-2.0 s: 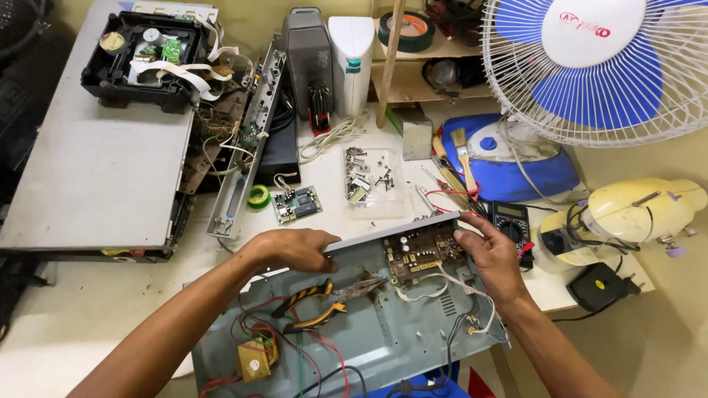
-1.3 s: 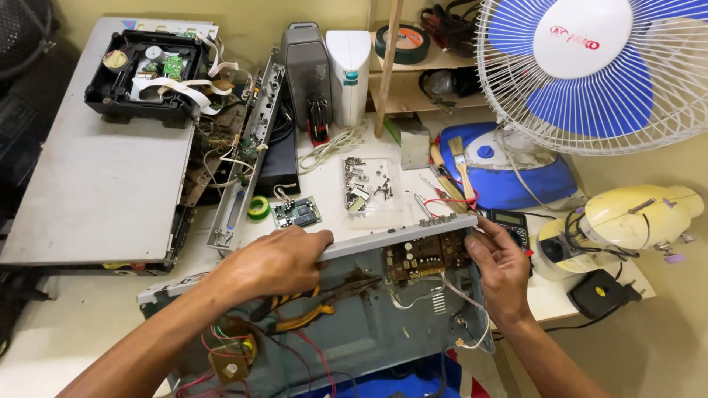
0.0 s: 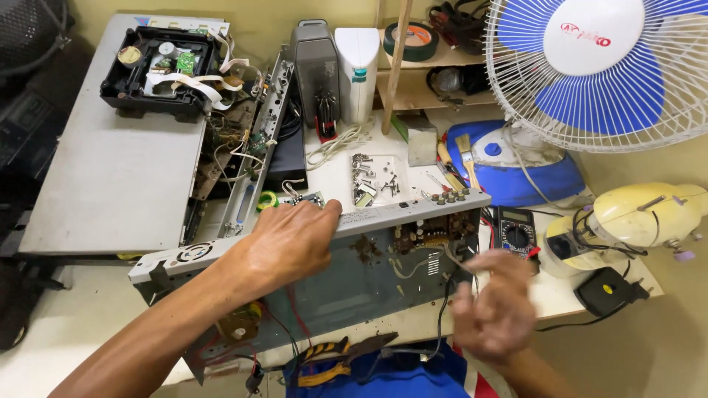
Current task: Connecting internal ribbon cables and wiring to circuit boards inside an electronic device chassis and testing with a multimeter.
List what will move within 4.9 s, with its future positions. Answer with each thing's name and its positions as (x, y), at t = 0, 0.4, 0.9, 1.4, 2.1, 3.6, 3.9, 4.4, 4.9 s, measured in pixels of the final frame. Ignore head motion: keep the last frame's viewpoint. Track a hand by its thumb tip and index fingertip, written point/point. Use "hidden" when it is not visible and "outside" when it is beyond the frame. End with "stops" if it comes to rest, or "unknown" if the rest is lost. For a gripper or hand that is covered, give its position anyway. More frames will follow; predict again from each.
grey metal chassis base with transformer and wires: (330, 296) (339, 293) (340, 293) (322, 291) (330, 278) stops
long metal rear panel with brown circuit board: (321, 230) (323, 233) (324, 235) (317, 228) (313, 221) (315, 211) (316, 208) (313, 211) (310, 212)
orange and black pliers: (341, 358) (338, 357) (339, 358) (390, 298) (493, 167) (469, 169) stops
left hand: (307, 236)/(317, 234) (306, 237)/(321, 229) (307, 244)/(322, 231) (305, 234)/(316, 225) (309, 229)/(320, 212) (388, 215)/(356, 203) (366, 213)/(357, 194) (441, 172)/(393, 177) (453, 207)/(429, 188)
right hand: (468, 293)/(478, 322) (371, 366)/(358, 339) (378, 355)/(359, 348) (425, 302)/(425, 293) (499, 195)/(502, 195) (480, 185)/(471, 174) (472, 177)/(464, 168) (458, 189)/(455, 173) (454, 189)/(453, 173)

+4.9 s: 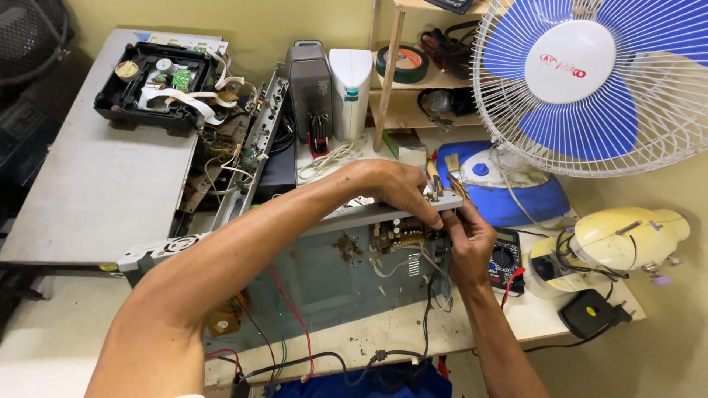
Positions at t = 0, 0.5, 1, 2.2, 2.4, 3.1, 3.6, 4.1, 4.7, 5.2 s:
grey metal chassis base with transformer and wires: (315, 290) (315, 289) (314, 290) (307, 292) (307, 291) (304, 296) (307, 307) (318, 321) (335, 329) (345, 328)
long metal rear panel with brown circuit board: (301, 227) (299, 226) (298, 227) (297, 229) (298, 228) (295, 228) (298, 238) (307, 258) (320, 265) (327, 261)
black disc drive mechanism with ribbon cable: (156, 84) (156, 84) (156, 84) (305, 187) (303, 189) stops
left hand: (440, 226)/(418, 206) (434, 216)/(415, 199) (435, 213)/(413, 197) (351, 190)/(342, 177) (333, 188)/(327, 175) (248, 254)/(213, 257) (231, 278)/(213, 270) (244, 296)/(241, 285) (281, 296)/(261, 289) (307, 283)/(287, 285)
right hand: (442, 208)/(442, 192) (442, 203)/(439, 183) (439, 201)/(435, 195) (439, 203)/(434, 192) (440, 201)/(431, 193) (440, 205)/(436, 194) (441, 206)/(437, 195) (451, 220)/(439, 217) (453, 243)/(446, 232) (452, 242)/(447, 235)

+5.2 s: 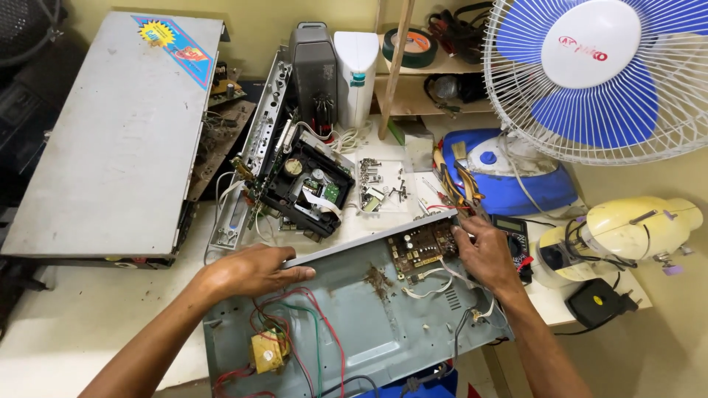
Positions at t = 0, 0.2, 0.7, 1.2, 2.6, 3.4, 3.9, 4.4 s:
black disc drive mechanism with ribbon cable: (308, 182) (308, 182) (308, 182) (308, 182) (311, 182) (316, 171) (313, 151) (304, 116)
left hand: (315, 273)/(294, 275) (315, 266)/(301, 273) (315, 263)/(302, 263) (276, 222)/(295, 203) (294, 206)/(310, 192) (308, 198)/(320, 191) (302, 181)/(318, 174) (282, 183)/(217, 100)
right hand: (460, 231)/(455, 224) (460, 231)/(456, 226) (458, 233)/(457, 230) (456, 234)/(456, 229) (463, 217)/(460, 206) (350, 197)/(359, 178) (350, 183)/(356, 151) (358, 160)/(356, 111)

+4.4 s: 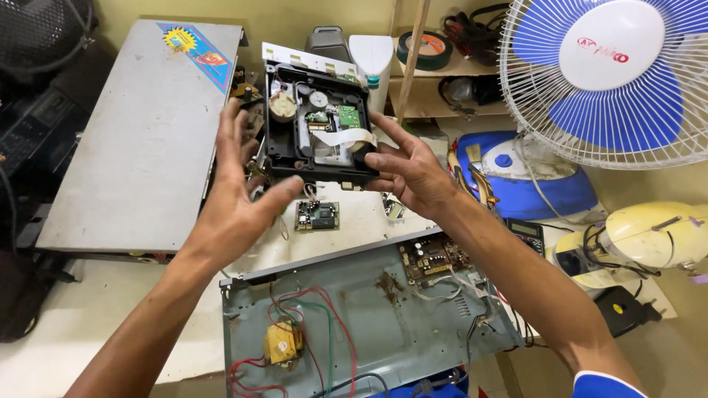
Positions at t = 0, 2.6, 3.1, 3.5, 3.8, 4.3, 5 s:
black disc drive mechanism with ribbon cable: (317, 119) (130, 313) stops
left hand: (296, 185)/(235, 104) (116, 337)/(94, 361) (124, 343)/(114, 370) unknown
right hand: (370, 163)/(369, 115) (455, 266)/(450, 222) (450, 244)/(433, 221) (446, 236)/(433, 220) (445, 232)/(431, 219) (452, 233)/(440, 211) (464, 242)/(460, 237)

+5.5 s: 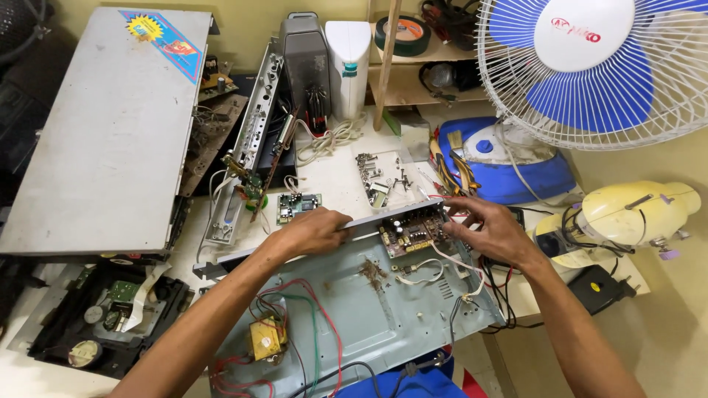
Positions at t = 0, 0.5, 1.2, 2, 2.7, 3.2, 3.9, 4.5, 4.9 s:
left hand: (348, 237)/(344, 242) (347, 234)/(349, 238) (367, 258)/(368, 258) (373, 244)/(374, 246) stops
right hand: (445, 230)/(444, 203) (431, 248)/(408, 216) (430, 241)/(410, 220) (429, 239)/(411, 220) stops

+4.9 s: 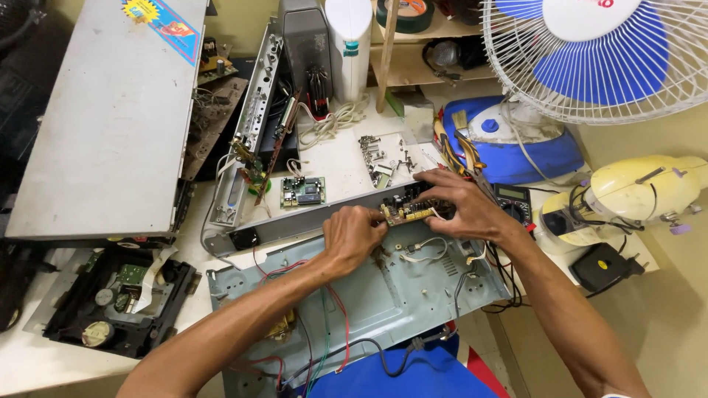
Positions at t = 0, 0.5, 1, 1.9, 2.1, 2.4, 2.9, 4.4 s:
long metal rear panel with brown circuit board: (323, 217) (320, 218) (321, 221) (322, 205) (324, 196) (314, 183) stops
left hand: (381, 230)/(382, 227) (371, 219)/(379, 214) (358, 233)/(364, 221) (379, 244)/(374, 230) (369, 239)/(372, 222) (338, 193)/(338, 179) (323, 189)/(330, 174) (374, 229)/(381, 231)
right hand: (430, 221)/(417, 202) (421, 215)/(384, 217) (409, 228)/(371, 206) (428, 205)/(399, 165) (425, 194)/(396, 153) (414, 172)/(382, 135) (405, 170)/(374, 137) (398, 231)/(391, 234)

